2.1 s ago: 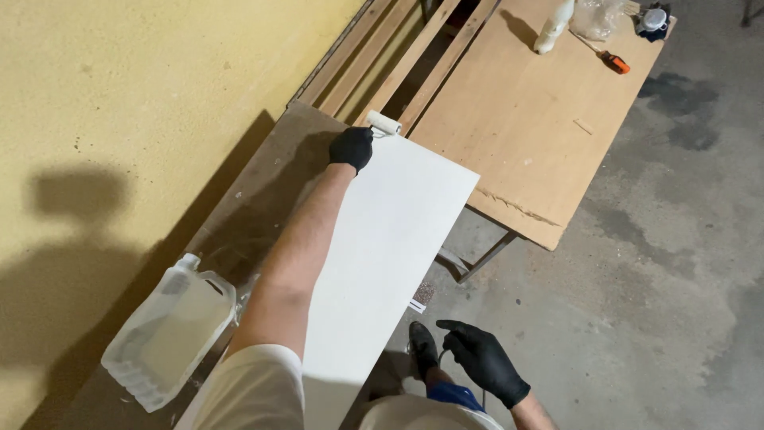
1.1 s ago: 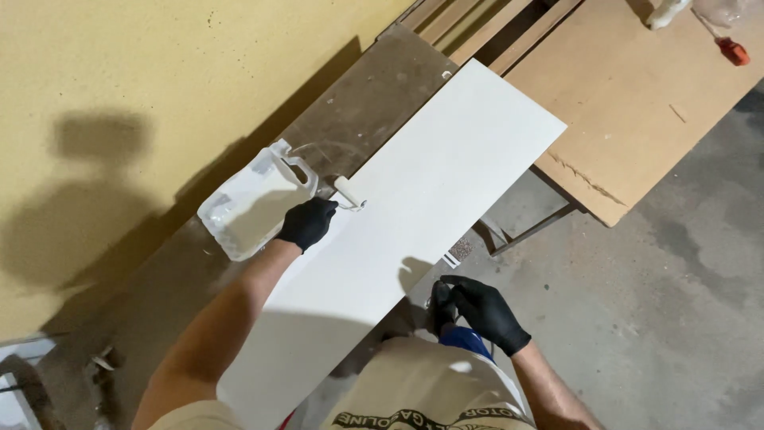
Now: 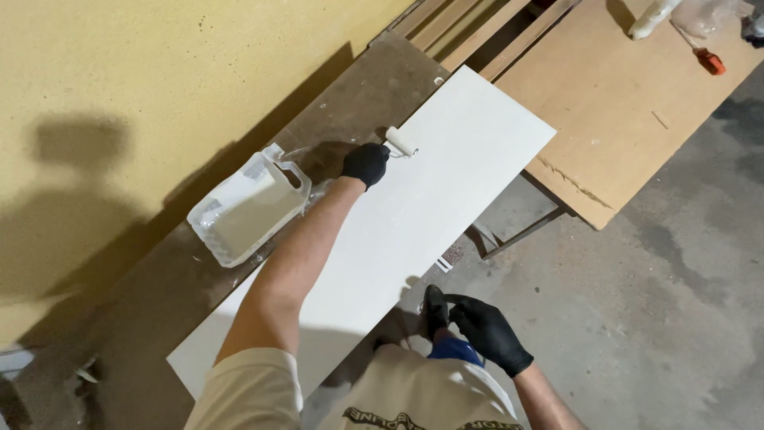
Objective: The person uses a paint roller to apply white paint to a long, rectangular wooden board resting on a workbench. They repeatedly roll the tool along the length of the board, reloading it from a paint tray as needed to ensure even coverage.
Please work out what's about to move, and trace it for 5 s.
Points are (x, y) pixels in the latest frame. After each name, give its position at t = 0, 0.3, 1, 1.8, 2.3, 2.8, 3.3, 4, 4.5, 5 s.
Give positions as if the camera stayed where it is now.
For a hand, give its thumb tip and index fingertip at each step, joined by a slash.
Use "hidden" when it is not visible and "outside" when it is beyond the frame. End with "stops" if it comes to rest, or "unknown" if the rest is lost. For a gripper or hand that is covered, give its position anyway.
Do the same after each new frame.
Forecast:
small white paint roller: (400, 142) (346, 186) (459, 77) (342, 194) (431, 106) (483, 49) (550, 150) (532, 123) (467, 71) (557, 151)
left hand: (386, 154)/(386, 160) (330, 202)/(333, 198) (446, 83)/(440, 94) (325, 210)/(331, 206) (417, 115)/(413, 122) (468, 58)/(465, 71) (515, 216)/(507, 165) (476, 237)/(470, 211) (465, 244)/(456, 215) (484, 238)/(487, 230)
right hand: (455, 315)/(443, 297) (457, 308)/(444, 296) (498, 306)/(486, 283) (441, 343)/(434, 293) (468, 272)/(466, 309) (515, 279)/(504, 262) (520, 192)/(527, 179) (561, 142)/(555, 134) (496, 81)/(482, 79) (572, 192)/(573, 167)

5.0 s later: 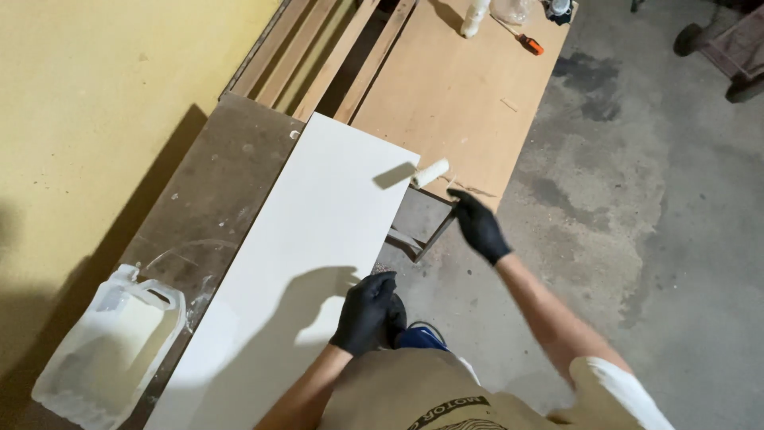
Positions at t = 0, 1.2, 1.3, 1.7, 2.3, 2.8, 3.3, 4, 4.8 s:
small white paint roller: (431, 174) (379, 200) (392, 176) (386, 188) (281, 419) (318, 336) (358, 264) (239, 419) (368, 159)
left hand: (393, 283)/(394, 272) (364, 237)/(372, 216) (380, 208)/(386, 188) (373, 225)/(379, 200) outside (305, 381)/(315, 351) (345, 299)/(352, 277) outside (355, 181)/(366, 171)
right hand: (456, 208)/(449, 185) (431, 332)/(421, 327) (437, 329)/(425, 322) (442, 337)/(432, 328) outside outside/(402, 428) (452, 403)/(440, 392) outside (441, 401)/(424, 386)

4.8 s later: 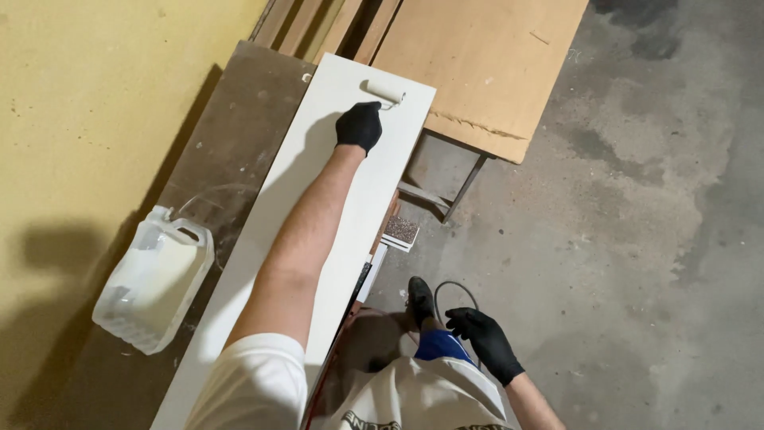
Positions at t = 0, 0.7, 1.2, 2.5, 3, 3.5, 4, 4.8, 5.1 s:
small white paint roller: (383, 92) (280, 311) (275, 278) (249, 309) (242, 298) (269, 254) (266, 254) (240, 291) (257, 225)
cut-open plastic jug paint tray: (154, 283) (154, 283) (154, 283) (154, 283) (154, 283) (171, 274) (142, 296) (132, 300) (132, 300)
left hand: (371, 116)/(382, 107) (267, 346)/(275, 328) (269, 309)/(276, 295) (238, 343)/(248, 325) (232, 325)/(242, 310) (257, 286)/(268, 272) (257, 284)/(268, 270) (239, 326)/(242, 309) (251, 248)/(259, 240)
right hand: (464, 329)/(446, 315) (393, 396)/(380, 388) (376, 408)/(369, 396) (386, 390)/(375, 388) (348, 419)/(347, 403) (236, 225)/(209, 213) (184, 242)/(198, 240) (348, 389)/(346, 376) (347, 378)/(342, 365)

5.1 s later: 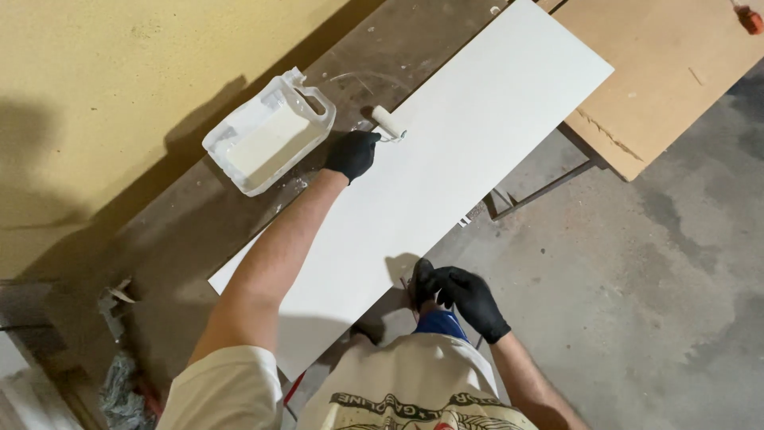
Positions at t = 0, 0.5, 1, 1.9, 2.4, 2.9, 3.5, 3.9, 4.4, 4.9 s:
small white paint roller: (388, 123) (318, 203) (361, 152) (343, 166) (351, 185) (324, 218) (407, 122) (342, 202) (398, 118) (351, 166)
left hand: (374, 142)/(381, 139) (296, 228)/(303, 219) (341, 167)/(349, 166) (328, 184)/(333, 181) (331, 202)/(340, 198) (306, 241)/(314, 233) (391, 137)/(398, 133) (321, 228)/(328, 221) (384, 135)/(389, 132) (332, 185)/(338, 181)
right hand: (440, 280)/(434, 270) (423, 286)/(422, 273) (446, 284)/(438, 277) (429, 296)/(428, 286) (411, 307)/(413, 290) (447, 297)/(437, 292) (471, 284)/(460, 280) (472, 271)/(461, 271) (468, 266)/(467, 259) (490, 247)/(477, 241)

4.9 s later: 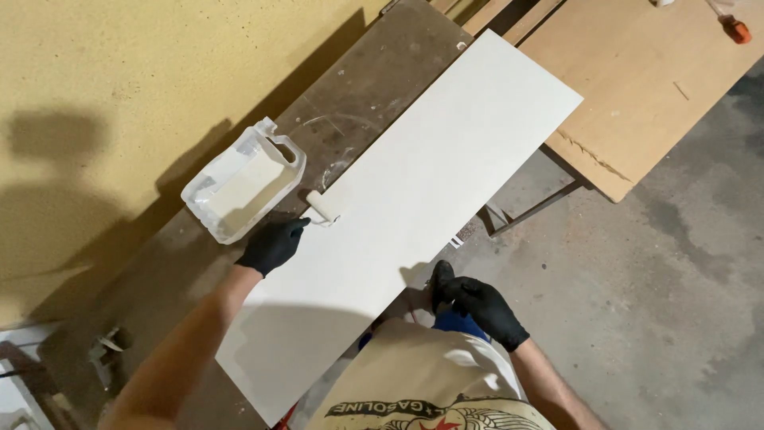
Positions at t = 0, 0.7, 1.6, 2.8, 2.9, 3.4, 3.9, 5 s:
small white paint roller: (321, 207) (415, 103) (487, 46) (461, 55) (440, 77) (477, 35) (466, 151) (525, 79)
left hand: (302, 227)/(309, 222) (396, 121)/(406, 117) (471, 54)/(473, 58) (445, 68)/(451, 71) (424, 92)/(430, 92) (461, 44)/(465, 48) (433, 184)/(427, 166) (415, 221)/(414, 200)
right hand: (454, 287)/(442, 281) (486, 289)/(471, 287) (505, 295)/(492, 289) (501, 294)/(490, 292) (500, 293)/(485, 289) (497, 292)/(485, 289) (459, 225)/(452, 213) (556, 93)/(542, 89)

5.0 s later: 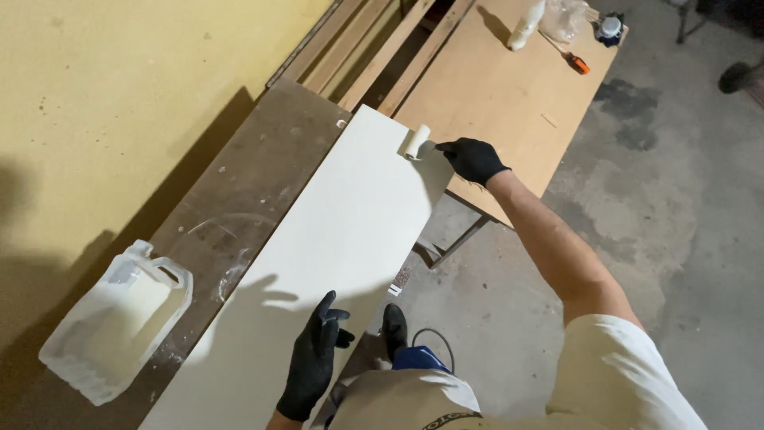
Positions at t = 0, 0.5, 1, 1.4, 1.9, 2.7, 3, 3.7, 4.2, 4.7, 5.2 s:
small white paint roller: (418, 142) (351, 128) outside outside (185, 379) outside outside outside outside (301, 355) outside
left hand: (333, 322)/(330, 294) (320, 365)/(322, 333) outside outside (166, 412)/(177, 398) outside outside outside outside (285, 379)/(296, 366) outside
right hand: (447, 152)/(436, 148) (380, 143)/(372, 135) outside/(264, 427) outside outside outside outside outside outside outside outside

